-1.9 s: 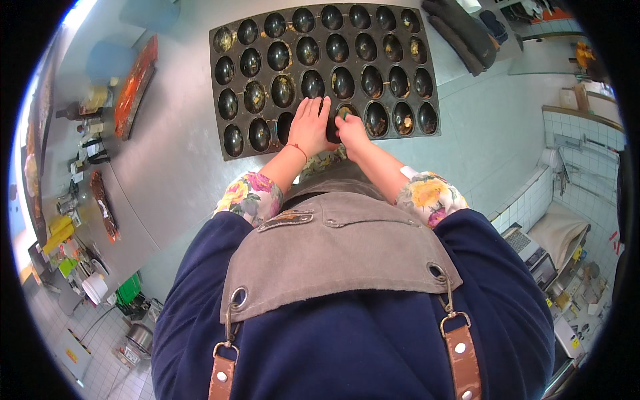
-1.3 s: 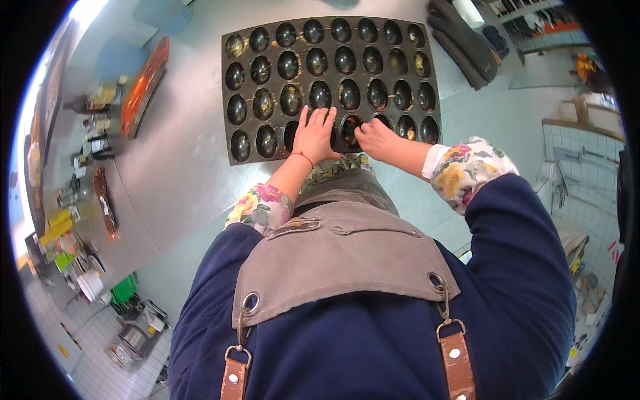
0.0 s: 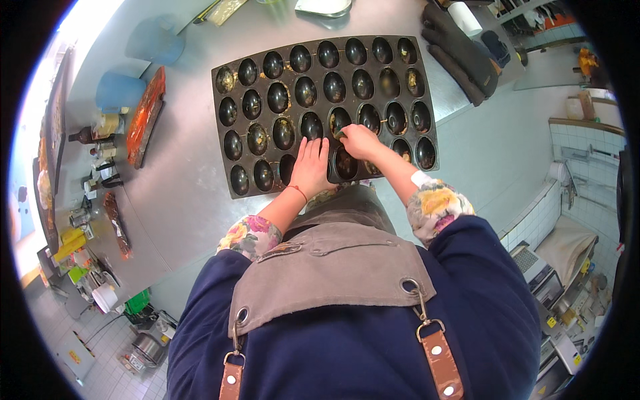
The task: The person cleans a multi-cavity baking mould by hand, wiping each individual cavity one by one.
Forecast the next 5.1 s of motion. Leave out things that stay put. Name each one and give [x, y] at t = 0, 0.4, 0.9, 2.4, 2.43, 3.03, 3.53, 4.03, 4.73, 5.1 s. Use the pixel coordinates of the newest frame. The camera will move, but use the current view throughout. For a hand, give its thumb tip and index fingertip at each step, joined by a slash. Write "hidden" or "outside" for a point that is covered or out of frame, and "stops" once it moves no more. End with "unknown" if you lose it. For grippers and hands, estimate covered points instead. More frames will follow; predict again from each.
dark baking mould with oval cavities: [324, 108] [323, 108] [324, 106] [311, 107] [312, 108] [320, 108] stops
small green and yellow sponge: [339, 135] [337, 122] [337, 124] [345, 123] [344, 121] [361, 125] [360, 121] [361, 120] [360, 107] [357, 106]
left hand: [334, 184]/[325, 140] [333, 184]/[326, 141] [334, 184]/[326, 140] [339, 180]/[327, 134] [339, 180]/[328, 135] [366, 180]/[347, 129] stops
right hand: [339, 140]/[340, 135] [329, 138]/[330, 124] [334, 137]/[333, 128] [362, 132]/[358, 127] [363, 128]/[359, 123] [378, 136]/[375, 132] [352, 133]/[350, 125] [359, 134]/[355, 124] [352, 116]/[352, 106] [353, 115]/[354, 107]

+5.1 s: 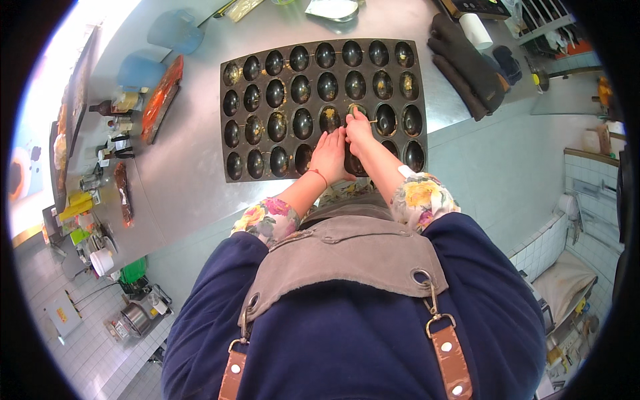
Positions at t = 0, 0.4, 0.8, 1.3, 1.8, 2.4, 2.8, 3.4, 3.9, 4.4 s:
small green and yellow sponge: [354, 109] [357, 127] [362, 114] [368, 128] [362, 117] [364, 128] [360, 146] [364, 168] [354, 157] [357, 150]
right hand: [348, 118]/[352, 110] [371, 140]/[368, 136] [382, 115]/[380, 112] [368, 129]/[364, 128] [380, 126]/[377, 120] [375, 131]/[369, 129] [364, 158]/[364, 152] [363, 172]/[361, 168] [354, 163]/[353, 158] [354, 154]/[357, 150]

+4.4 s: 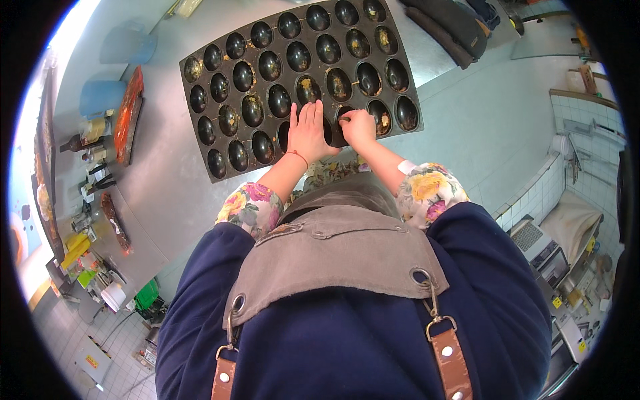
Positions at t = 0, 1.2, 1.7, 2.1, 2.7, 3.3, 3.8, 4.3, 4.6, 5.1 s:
small green and yellow sponge: [343, 119] [361, 126] [360, 120] [356, 111] [376, 117] [367, 114] [365, 104] [368, 111] [381, 116] [387, 109]
left hand: [337, 149]/[317, 101] [341, 144]/[321, 99] [343, 144]/[322, 98] [342, 140]/[321, 95] [363, 138]/[353, 94] [361, 138]/[351, 94] [359, 136]/[350, 93] [361, 132]/[351, 90] [363, 131]/[353, 89] [365, 129]/[356, 88]
right hand: [341, 124]/[342, 119] [365, 130]/[364, 127] [372, 127]/[372, 126] [370, 109]/[367, 108] [378, 126]/[376, 121] [367, 117]/[364, 113] [365, 106]/[365, 103] [374, 114]/[369, 112] [384, 119]/[380, 118] [391, 112]/[390, 110]

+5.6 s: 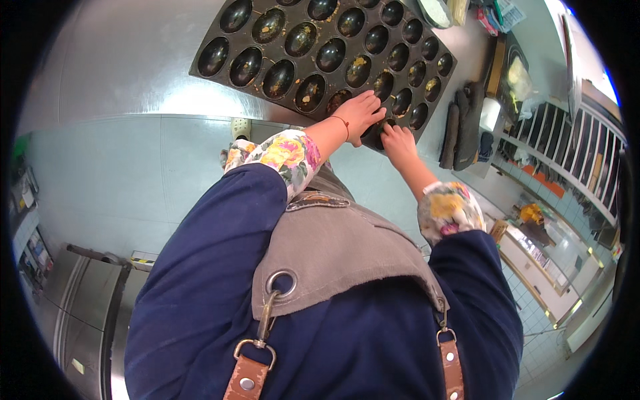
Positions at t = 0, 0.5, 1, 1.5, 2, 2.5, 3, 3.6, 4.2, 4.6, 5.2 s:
small green and yellow sponge: [388, 124] [388, 124] [381, 139] [384, 123] [392, 96] [385, 102] [379, 100] [379, 96] [374, 90] [384, 101] [399, 117]
left hand: [356, 141]/[383, 108] [356, 140]/[383, 107] [357, 140]/[383, 107] [352, 139]/[378, 106] [353, 142]/[376, 106] [353, 140]/[376, 105] [348, 139]/[373, 104] [347, 140]/[371, 104] [353, 136]/[376, 102] [365, 153]/[383, 107] [364, 150]/[390, 109]
right hand: [385, 140]/[386, 140] [388, 141]/[388, 140] [380, 144]/[381, 142] [392, 124]/[389, 120] [405, 107]/[402, 104] [386, 116]/[386, 112] [380, 109]/[377, 103] [379, 101]/[378, 96] [381, 98]/[379, 98] [409, 121]/[408, 116] [396, 120]/[394, 116]

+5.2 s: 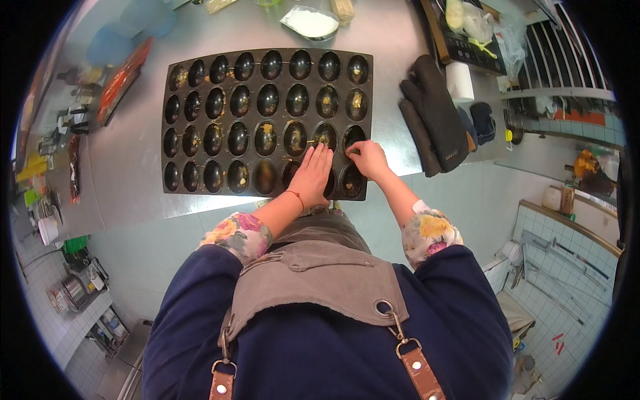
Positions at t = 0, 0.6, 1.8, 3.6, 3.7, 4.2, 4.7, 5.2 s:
small green and yellow sponge: [353, 150] [353, 133] [348, 141] [355, 168] [352, 169] [350, 168] [345, 182] [343, 173]
right hand: [351, 156]/[349, 152] [353, 133]/[353, 130] [347, 145]/[343, 142] [352, 178]/[350, 168] [351, 176]/[348, 168] [342, 176]/[345, 165] [345, 191]/[342, 190] [344, 180]/[343, 180]

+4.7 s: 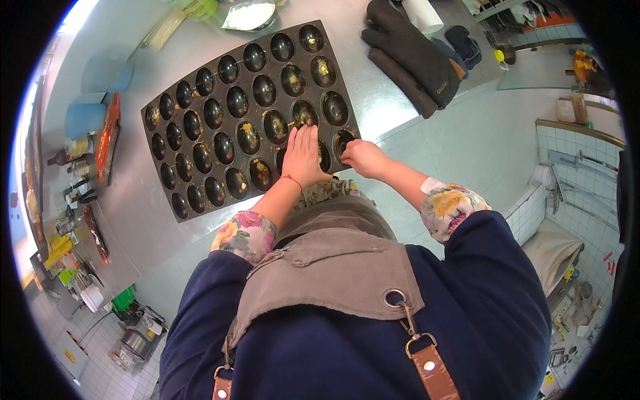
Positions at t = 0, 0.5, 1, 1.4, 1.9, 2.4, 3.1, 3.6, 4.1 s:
dark baking mould with oval cavities: [231, 120] [233, 118] [233, 118] [232, 117] [233, 123] [234, 124] [247, 133] [236, 124] [233, 122]
small green and yellow sponge: [345, 152] [340, 144] [341, 136] [337, 133] [347, 136] [353, 140] [358, 121] [357, 136] [347, 123]
left hand: [328, 174]/[313, 125] [329, 171]/[311, 122] [329, 170]/[310, 121] [328, 167]/[310, 119] [332, 163]/[313, 116] stops
right hand: [348, 161]/[345, 161] [343, 150]/[342, 151] [340, 145]/[339, 146] [338, 130]/[337, 130] [357, 144]/[359, 146] [357, 144]/[356, 143] [377, 124]/[374, 119] [368, 145]/[366, 141] [366, 137]/[360, 133]

